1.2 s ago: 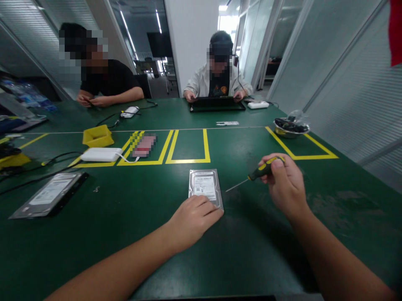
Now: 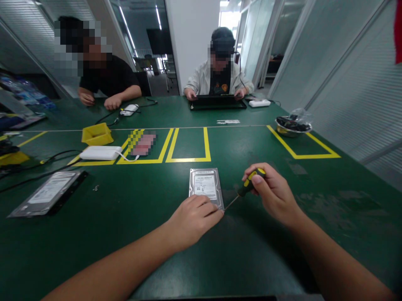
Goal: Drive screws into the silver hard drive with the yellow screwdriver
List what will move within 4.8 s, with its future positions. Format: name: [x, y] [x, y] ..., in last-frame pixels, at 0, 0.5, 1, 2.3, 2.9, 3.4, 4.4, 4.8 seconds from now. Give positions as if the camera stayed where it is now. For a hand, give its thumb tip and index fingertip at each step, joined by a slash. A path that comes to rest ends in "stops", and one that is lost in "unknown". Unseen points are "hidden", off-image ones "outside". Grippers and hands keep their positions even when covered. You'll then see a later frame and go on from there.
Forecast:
yellow and black screwdriver: [244, 189] [240, 194] [225, 193] [224, 195] [227, 197] stops
right hand: [253, 175]/[245, 174] [241, 196]/[237, 177] [226, 196]/[218, 194] [230, 192]/[217, 194] [236, 195]/[223, 198] [225, 188]/[239, 186] [227, 194]/[223, 197] [240, 186]/[224, 187]

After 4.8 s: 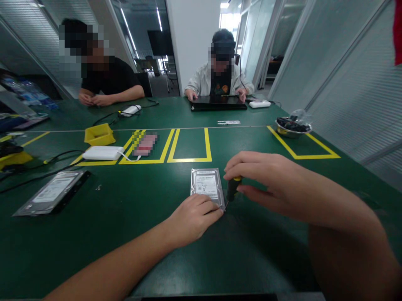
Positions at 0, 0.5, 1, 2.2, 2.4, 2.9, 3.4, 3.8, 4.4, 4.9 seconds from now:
right hand: [242, 184]/[227, 185] [241, 187]/[229, 192] [237, 192]/[234, 192] [236, 189]/[232, 196] [240, 190]/[230, 194] [240, 189]/[234, 191] [244, 189]/[227, 193] [238, 189]/[233, 194] [234, 187]/[235, 190] [239, 192]/[231, 193]

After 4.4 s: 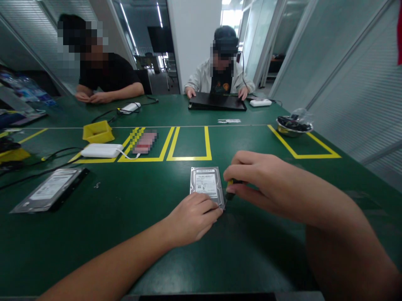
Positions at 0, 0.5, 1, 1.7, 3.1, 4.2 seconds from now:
right hand: [234, 186]/[235, 189] [239, 191]/[231, 192] [231, 186]/[237, 185] [236, 188]/[243, 186] [246, 182]/[228, 189] [236, 181]/[230, 179]

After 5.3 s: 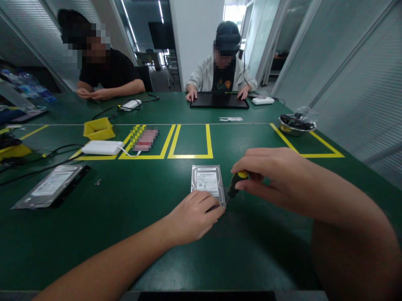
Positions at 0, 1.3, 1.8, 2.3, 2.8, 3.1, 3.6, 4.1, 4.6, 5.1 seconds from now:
yellow and black screwdriver: [234, 188] [235, 187] [241, 177] [203, 175] [182, 168] [176, 166] [174, 169] stops
silver hard drive: [207, 185] [207, 185] [207, 185] [207, 185] [207, 185] [207, 185] [207, 187] [207, 186] [207, 186] [224, 186]
left hand: [216, 218]/[224, 210] [216, 219]/[225, 210] [216, 218]/[215, 216] [195, 182]/[200, 202] [183, 172]/[185, 179] [178, 169]/[171, 180] [176, 174]/[170, 180] stops
right hand: [242, 181]/[240, 181] [238, 188]/[242, 184] [246, 181]/[253, 175] [212, 181]/[216, 188] [181, 205]/[177, 193] [181, 211]/[186, 179] [179, 197]/[192, 166] [177, 191]/[193, 165] [182, 189]/[195, 168] [200, 190]/[208, 168]

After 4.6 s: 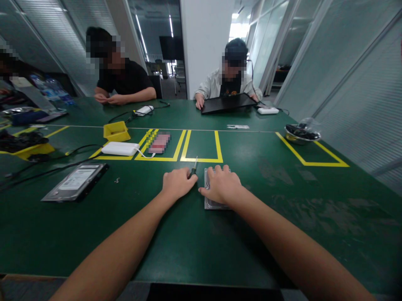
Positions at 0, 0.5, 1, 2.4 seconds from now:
yellow and black screwdriver: [193, 171] [194, 172] [195, 173] [203, 174]
silver hard drive: [220, 187] [236, 188] [257, 190] hidden
left hand: [194, 175]/[188, 180] [195, 175]/[188, 181] [199, 175]/[190, 181] [240, 208]/[231, 206]
right hand: [199, 188]/[210, 170] [217, 190]/[223, 171] [239, 189]/[243, 171] unknown

